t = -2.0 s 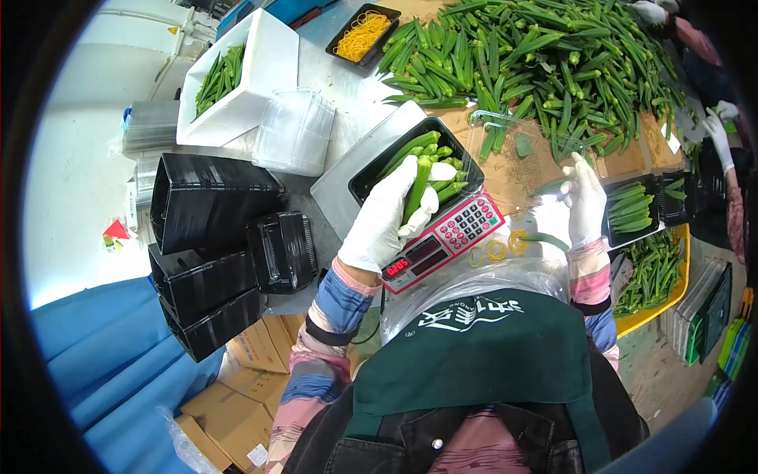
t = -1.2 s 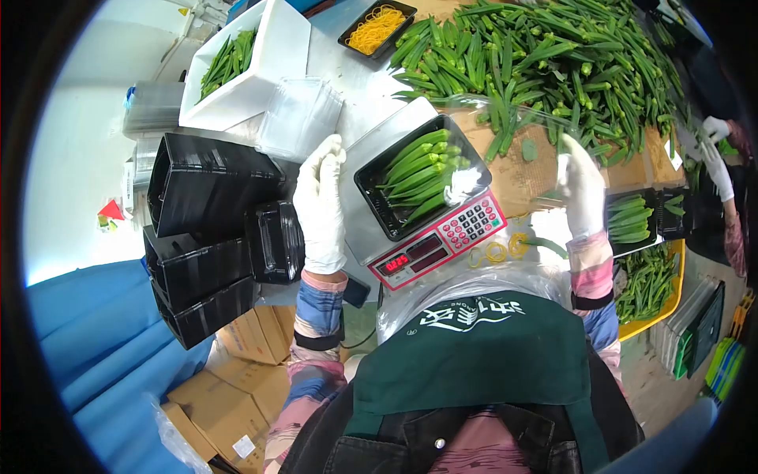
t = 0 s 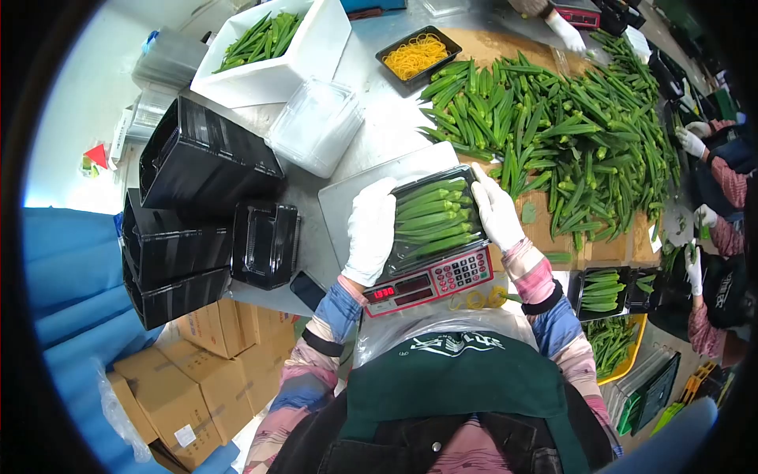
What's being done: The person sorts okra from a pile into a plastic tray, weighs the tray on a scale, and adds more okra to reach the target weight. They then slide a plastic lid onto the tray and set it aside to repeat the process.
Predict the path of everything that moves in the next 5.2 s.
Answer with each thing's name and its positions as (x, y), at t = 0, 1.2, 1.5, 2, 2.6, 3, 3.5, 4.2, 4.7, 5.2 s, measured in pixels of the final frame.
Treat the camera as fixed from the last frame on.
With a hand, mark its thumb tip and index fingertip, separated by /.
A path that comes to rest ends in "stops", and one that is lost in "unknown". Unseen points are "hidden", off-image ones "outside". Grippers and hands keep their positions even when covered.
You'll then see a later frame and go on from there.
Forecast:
black plastic tray of okra: (434, 219) (429, 220) (425, 220) (426, 223) (420, 222) (420, 222) (424, 227) (423, 281) (490, 310) (493, 299)
clear plastic lid: (434, 217) (429, 219) (425, 220) (426, 222) (420, 222) (420, 222) (424, 227) (424, 281) (490, 311) (493, 299)
left hand: (389, 199)/(392, 184) (387, 275)/(387, 261) (374, 274)/(384, 261) (358, 197)/(369, 196) (313, 206)/(319, 199) (334, 186)/(343, 177) (391, 219)/(374, 219) (383, 295)/(406, 268) (446, 322)/(471, 291) (446, 316)/(471, 267)
right hand: (475, 186)/(474, 163) (496, 232)/(488, 229) (493, 236)/(481, 232) (470, 170)/(461, 173) (499, 190)/(497, 188) (472, 303)/(478, 292) (480, 298)/(482, 295) (479, 292)/(480, 287) (530, 295)/(528, 282) (515, 309)/(520, 297)

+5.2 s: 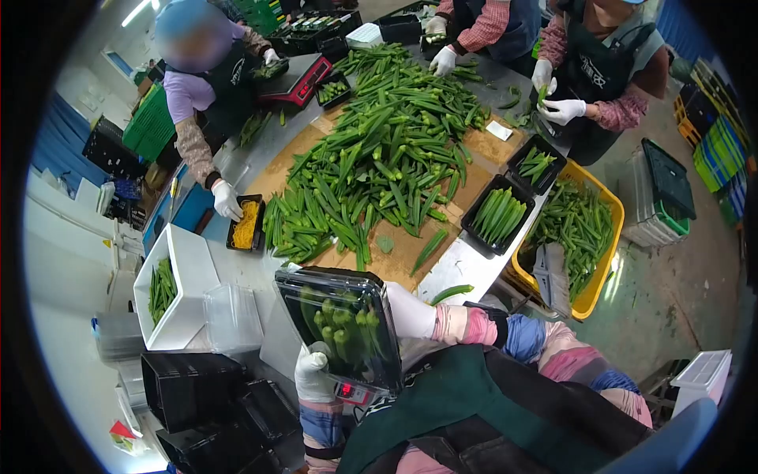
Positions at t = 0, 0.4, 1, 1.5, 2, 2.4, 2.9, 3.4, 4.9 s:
black plastic tray of okra: (339, 327) (357, 327) (389, 340) (372, 338) (271, 219) (269, 160) (274, 163) (272, 153) hidden
clear plastic lid: (339, 327) (357, 327) (389, 340) (372, 339) (271, 217) (270, 159) (274, 161) (271, 151) hidden
black plastic tray of okra: (499, 216) (499, 216) (499, 216) (499, 216) (499, 216) (499, 216) (500, 217) (492, 235) (313, 336)
left hand: (323, 360)/(329, 321) (342, 351)/(336, 356) (346, 357)/(367, 307) (345, 345)/(361, 311) (260, 240)/(269, 228) (257, 171)/(263, 169) (267, 181)/(267, 184) (434, 225)/(427, 227) (255, 402)/(253, 398)
right hand: (360, 319)/(359, 309) (375, 306)/(356, 297) (390, 256)/(382, 274) (442, 310)/(429, 307) (415, 234)/(407, 231) (500, 201)/(504, 202) (523, 194)/(522, 189) (518, 215)/(525, 217) (365, 286)/(365, 290)

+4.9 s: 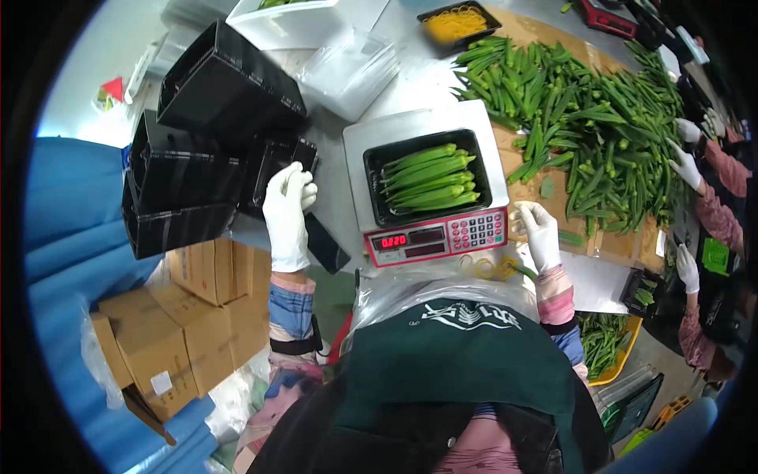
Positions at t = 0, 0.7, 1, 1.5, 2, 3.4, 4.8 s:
left hand: (299, 174)/(299, 166) (359, 139)/(352, 124) (350, 92)/(343, 81) (441, 185)/(453, 140) (432, 176)/(441, 141) (352, 82)/(347, 81) (329, 55)/(324, 62)
right hand: (522, 207)/(514, 206) (504, 202)/(501, 197) (507, 203)/(503, 198) (486, 203)/(492, 185) (467, 205)/(463, 181) (489, 189)/(487, 176) (528, 211)/(526, 201)

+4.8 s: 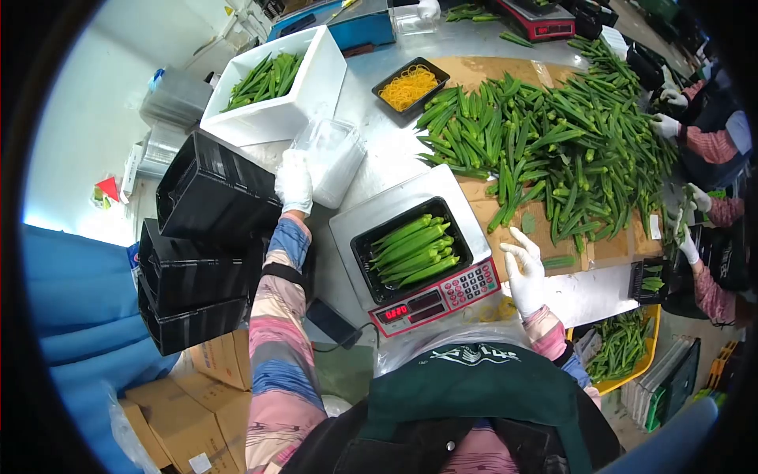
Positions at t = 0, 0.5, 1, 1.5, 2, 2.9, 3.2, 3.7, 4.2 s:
black plastic tray of okra: (411, 250) (411, 250) (411, 250) (413, 250) (415, 249) (418, 255) (437, 277) (415, 250) (432, 265)
clear plastic lid: (324, 153) (421, 251) (407, 251) (412, 249) (413, 250) (418, 256) (438, 278) (416, 251) (432, 265)
left hand: (300, 154)/(298, 159) (363, 229)/(367, 234) (360, 263)/(331, 236) (368, 249)/(345, 226) (376, 301)/(379, 292) (373, 243)/(375, 238) (407, 285)/(401, 274) (395, 296)/(409, 275) (410, 299)/(422, 261)
right hand: (508, 257)/(504, 249) (495, 243)/(494, 195) (454, 230)/(452, 202) (452, 227)/(450, 204) (476, 254)/(470, 247) (442, 223)/(439, 197) (481, 228)/(471, 219) (513, 309)/(516, 303) (521, 297)/(519, 290)

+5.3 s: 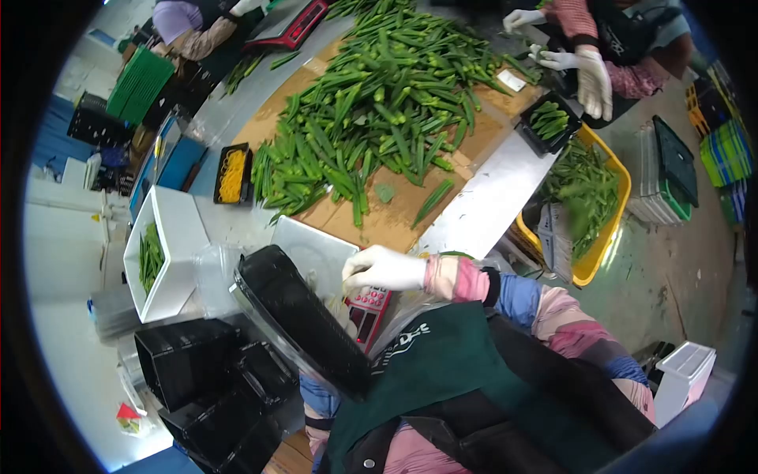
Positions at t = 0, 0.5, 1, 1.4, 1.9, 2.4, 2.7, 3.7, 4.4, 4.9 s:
black plastic tray of okra: (303, 320) (352, 301) (374, 291) (355, 279) (271, 125) (253, 102) stops
clear plastic lid: (284, 337) (353, 301) (371, 293) (347, 278) (265, 119) (247, 100) (247, 100) (247, 100) hidden hidden
empty black plastic tray: (263, 376) (263, 376) (263, 376) (263, 376) (263, 376) (263, 376) (263, 376) (263, 376) (263, 376) (279, 307)
yellow rubber band: (347, 292) (346, 209) (320, 201) (321, 309) hidden hidden hidden hidden hidden hidden
small bunch of okra pods: hidden hidden hidden hidden hidden hidden hidden hidden (412, 206) (429, 203)
left hand: (285, 323)/(314, 300) (316, 310)/(327, 264) (329, 302)/(335, 259) (290, 283)/(311, 257) (242, 125)/(249, 118) (205, 193)/(203, 190) (217, 283)/(214, 282) (246, 397)/(246, 397) (261, 388)/(264, 390) (292, 336)/(276, 325)
right hand: (347, 285)/(350, 286) (360, 195)/(333, 207) (331, 187)/(315, 195) (394, 347)/(370, 325) (377, 177)/(369, 182) (379, 178)/(374, 183) (372, 209)/(370, 212) (365, 242)/(362, 242) (400, 254)/(400, 251) (447, 192)/(440, 184)

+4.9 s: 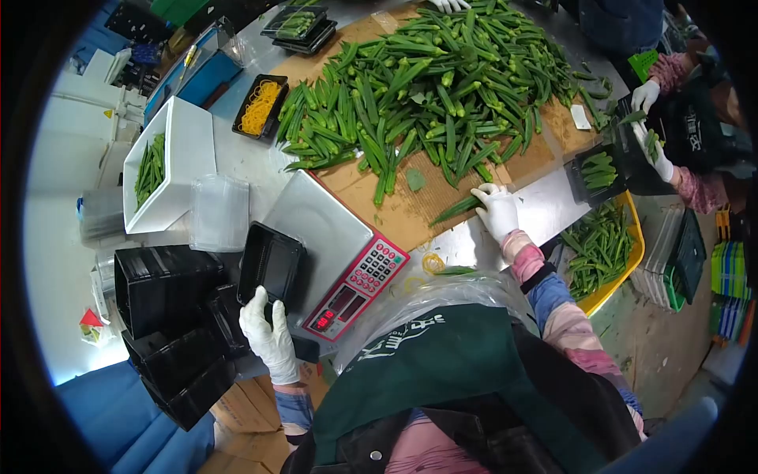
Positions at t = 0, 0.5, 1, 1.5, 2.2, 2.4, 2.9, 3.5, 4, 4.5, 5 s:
small bunch of okra pods: (457, 209) (476, 194) (460, 194) (439, 187) (433, 190) (424, 179) (433, 180) (432, 186) (431, 180) (432, 186) (430, 188)
green okra pod: hidden hidden hidden (489, 151) (416, 191) hidden hidden hidden hidden hidden hidden
green okra pod: hidden hidden hidden hidden (454, 135) (449, 126) (483, 152) hidden hidden hidden hidden
green okra pod: hidden hidden hidden hidden hidden hidden hidden (514, 116) (512, 132) hidden hidden
green okra pod: hidden hidden hidden hidden hidden hidden hidden hidden hidden (506, 90) (502, 127)
left hand: (279, 306)/(265, 291) (433, 224)/(441, 217) (467, 206)/(472, 199) (450, 206)/(446, 197) (444, 193)/(441, 188) (437, 190)/(433, 182) (445, 190)/(446, 182) (444, 195)/(441, 184) (450, 195)/(443, 181) (452, 206)/(440, 198) (451, 203)/(440, 195)
right hand: (479, 204)/(475, 194) (490, 209)/(468, 211) (474, 221)/(470, 219) (497, 168)/(496, 153) (452, 168)/(464, 165) (445, 148)/(456, 141) (490, 165)/(465, 169) (517, 126)/(523, 118) (521, 154)/(509, 156) (510, 103)/(516, 93) (517, 140)/(500, 142)

